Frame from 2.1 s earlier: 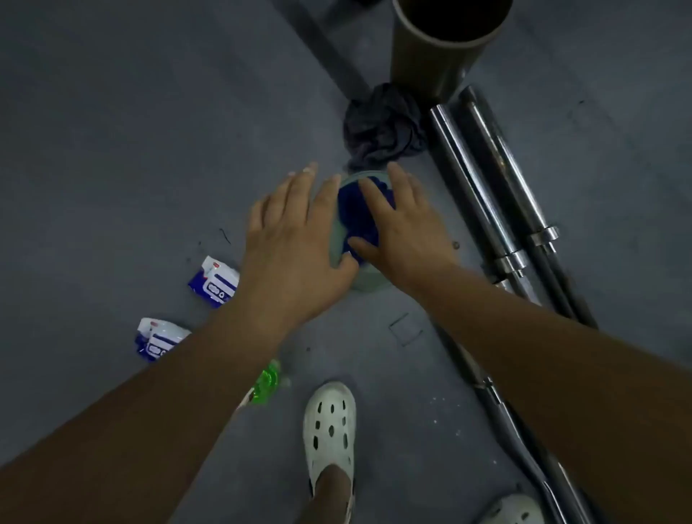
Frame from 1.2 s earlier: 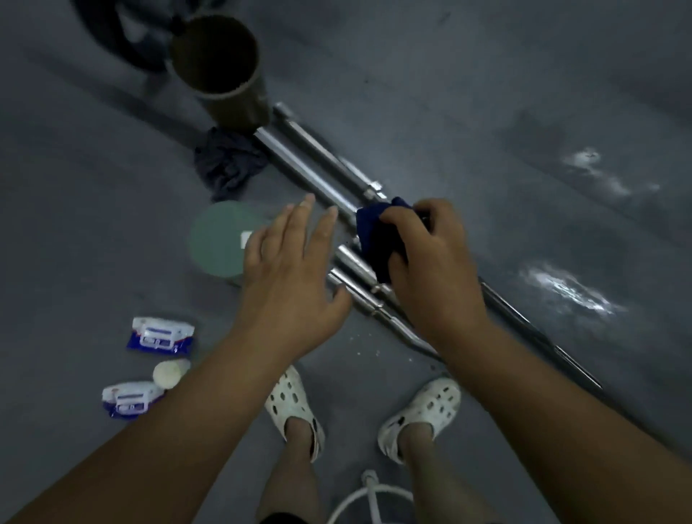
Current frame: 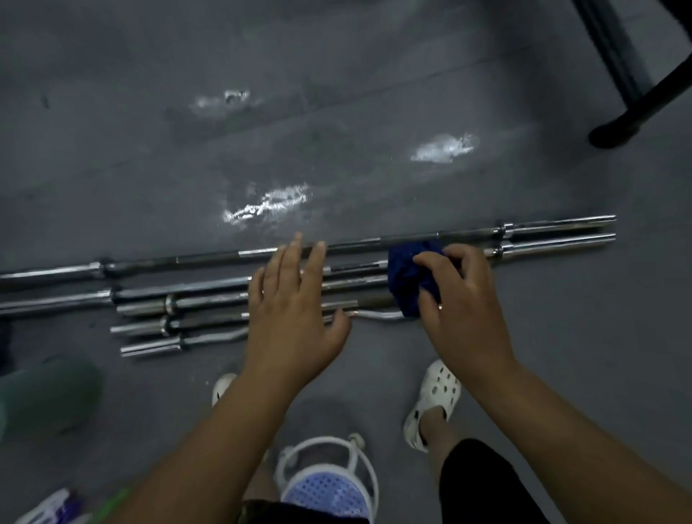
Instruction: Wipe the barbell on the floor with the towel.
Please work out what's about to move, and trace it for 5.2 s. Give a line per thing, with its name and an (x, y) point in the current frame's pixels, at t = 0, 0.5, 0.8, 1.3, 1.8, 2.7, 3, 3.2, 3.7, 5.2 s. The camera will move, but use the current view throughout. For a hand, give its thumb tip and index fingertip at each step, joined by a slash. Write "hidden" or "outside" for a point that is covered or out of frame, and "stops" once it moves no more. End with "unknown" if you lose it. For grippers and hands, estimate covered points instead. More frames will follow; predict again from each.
blue towel: (414, 276) (410, 329) (395, 324) (386, 320) (407, 350) (425, 330) (413, 320) (412, 316) (398, 317) (401, 333)
left hand: (345, 313)/(318, 245) (344, 343)/(331, 294) (359, 337)/(352, 301) (363, 319)/(360, 288) (387, 355)/(384, 327) (402, 339)/(404, 312) (400, 343)/(400, 316) (396, 343)/(395, 314) (392, 345)/(387, 318) (394, 361)/(393, 329)
right hand: (427, 294)/(421, 257) (416, 341)/(416, 316) (398, 328)/(399, 315) (389, 327)/(395, 310) (412, 354)/(414, 343) (429, 335)/(434, 321) (419, 326)/(422, 312) (411, 320)/(416, 307) (396, 325)/(397, 318) (403, 339)/(401, 327)

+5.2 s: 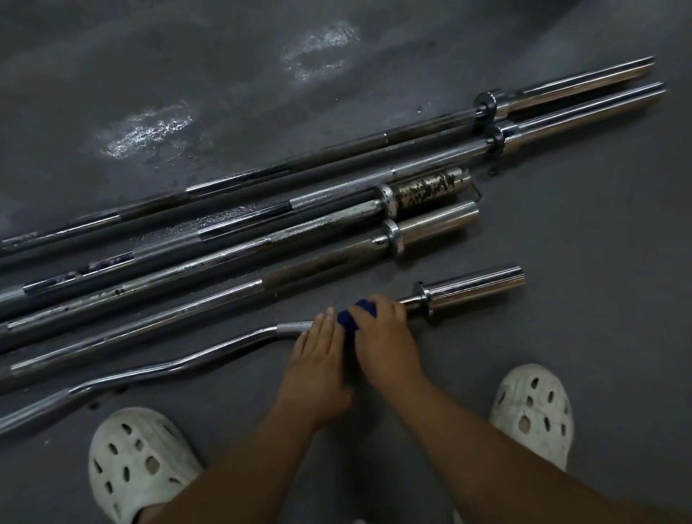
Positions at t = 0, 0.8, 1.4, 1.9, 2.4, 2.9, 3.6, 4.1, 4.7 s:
blue towel: (357, 316) (353, 330) (364, 337) (372, 320) (373, 315) (371, 303) (350, 304) (374, 308) (354, 320)
left hand: (354, 377)/(338, 310) (335, 371)/(333, 317) (343, 383)/(336, 315) (340, 385)/(336, 314) (341, 377)/(337, 315) (338, 374)/(331, 318) (340, 364)/(330, 309) (342, 359)/(330, 308) (349, 367)/(328, 311)
right hand: (361, 326)/(354, 304) (364, 332)/(361, 316) (371, 329)/(374, 323) (379, 306)/(390, 310) (391, 306)/(397, 296) (370, 316)/(365, 291) (358, 323)/(359, 306) (369, 335)/(379, 310) (363, 320)/(375, 317)

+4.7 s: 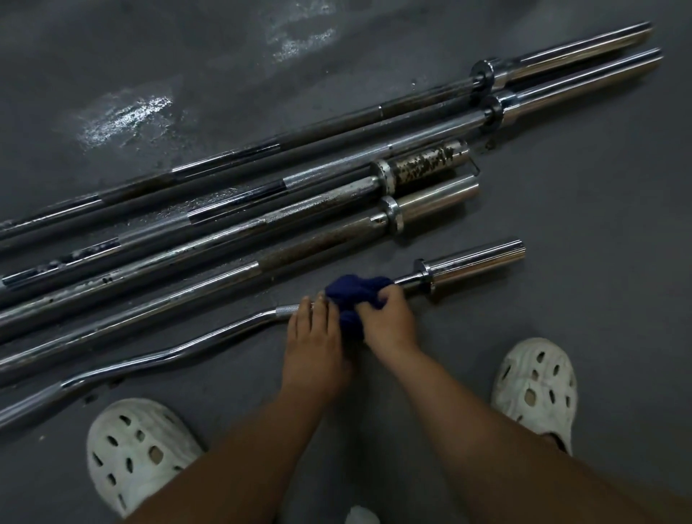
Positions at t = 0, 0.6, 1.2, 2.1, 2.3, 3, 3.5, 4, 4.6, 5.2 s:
blue towel: (356, 299) (368, 291) (392, 281) (334, 297) (369, 276) (355, 310) (350, 314) (346, 314) (353, 306) (376, 302)
left hand: (352, 348)/(329, 292) (347, 348)/(331, 290) (346, 348)/(332, 288) (343, 347)/(329, 291) (344, 346)/(330, 288) (344, 347)/(331, 289) (342, 347)/(330, 290) (338, 349)/(330, 290) stops
right hand: (366, 300)/(377, 295) (381, 300)/(384, 277) (409, 283)/(407, 284) (346, 316)/(340, 295) (378, 306)/(375, 282) (369, 329)/(357, 297) (369, 336)/(356, 307) (363, 337)/(350, 308) (367, 331)/(356, 296) (371, 302)/(383, 294)

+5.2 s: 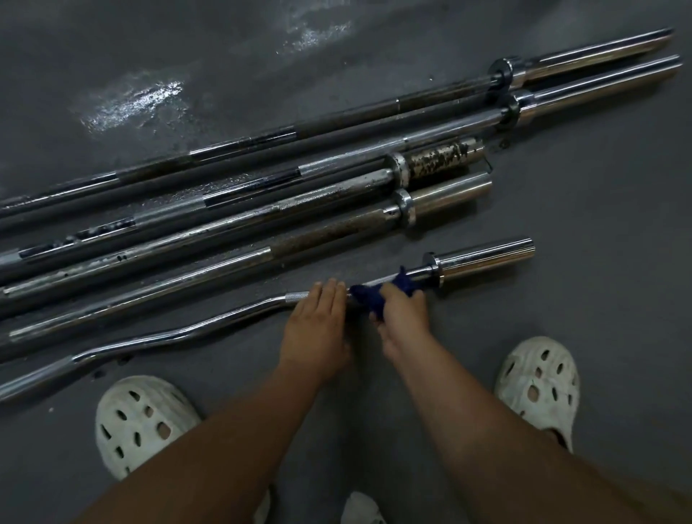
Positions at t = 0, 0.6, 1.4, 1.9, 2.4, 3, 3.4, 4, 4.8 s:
blue towel: (384, 293) (360, 299) (383, 283) (385, 289) (376, 290) (380, 280) (371, 287) (302, 299) (326, 302)
left hand: (344, 338)/(338, 282) (343, 347)/(338, 288) (326, 324)/(331, 278) (319, 336)/(328, 288) (315, 347)/(322, 291) (293, 369)/(285, 305) (310, 345)/(297, 295) (277, 326)/(267, 283) (285, 350)/(286, 310)
right hand: (379, 292)/(391, 286) (365, 286)/(370, 285) (376, 316)/(372, 280) (377, 319)/(372, 285) (370, 320)/(369, 285) (371, 312)/(373, 278) (359, 323)/(357, 289) (305, 325)/(299, 295) (337, 326)/(328, 294)

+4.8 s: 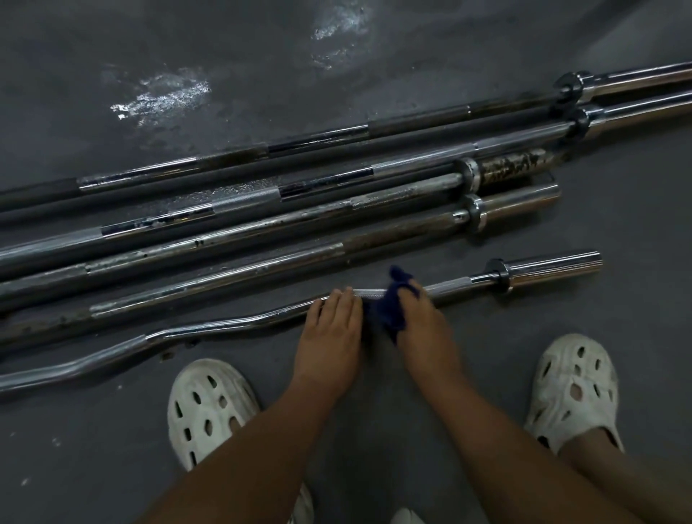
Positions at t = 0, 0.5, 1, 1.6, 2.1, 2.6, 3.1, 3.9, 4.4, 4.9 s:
blue towel: (394, 300) (384, 301) (425, 316) (386, 317) (390, 293) (410, 273) (401, 278) (446, 294) (435, 311) (436, 279)
chrome EZ curl barbell: (251, 322) (249, 323) (249, 321) (249, 321) (250, 321) (251, 322) (249, 322) (253, 323) (272, 321) (273, 318)
left hand: (350, 345)/(352, 305) (359, 354)/(363, 322) (358, 361)/(366, 314) (364, 347)/(365, 296) (370, 347)/(381, 294) (371, 352)/(378, 299) (373, 352)/(381, 296) (390, 324)/(385, 284) (395, 306)/(391, 278) (397, 301)/(391, 288)
right hand: (404, 325)/(396, 292) (400, 324)/(388, 297) (417, 319)/(432, 308) (389, 303)/(380, 307) (407, 321)/(390, 295) (405, 305)/(402, 279) (391, 292)/(416, 269) (398, 317)/(393, 280) (444, 288)/(460, 299) (414, 289)/(409, 280)

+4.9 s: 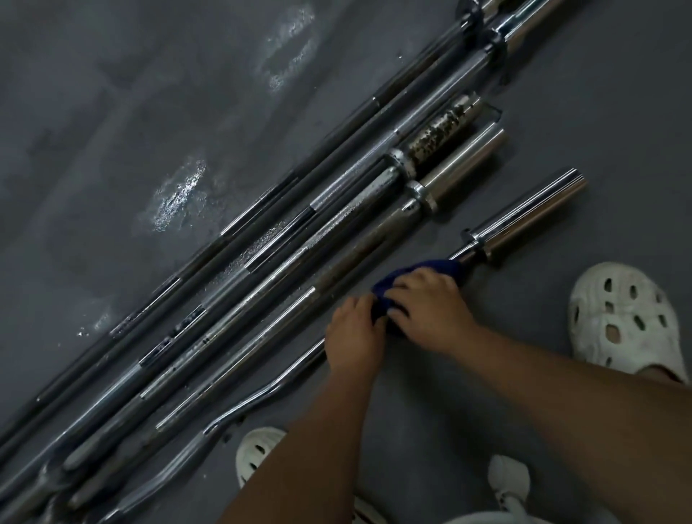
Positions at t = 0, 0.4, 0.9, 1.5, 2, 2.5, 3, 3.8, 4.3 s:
blue towel: (411, 281) (415, 289) (427, 290) (425, 295) (415, 294) (397, 299) (390, 292) (414, 271) (390, 288)
left hand: (383, 318)/(375, 306) (372, 318)/(380, 312) (374, 332)/(377, 308) (403, 342)/(379, 296) (392, 317)/(390, 293) (372, 311)/(374, 299) (390, 356)/(366, 312) (382, 358)/(365, 314) (379, 357)/(360, 314)
right hand: (389, 303)/(387, 292) (406, 321)/(395, 299) (434, 287)/(450, 261) (440, 274)/(456, 244) (427, 336)/(408, 297) (395, 304)/(406, 293) (383, 327)/(379, 302) (424, 308)/(402, 279) (407, 309)/(397, 286)

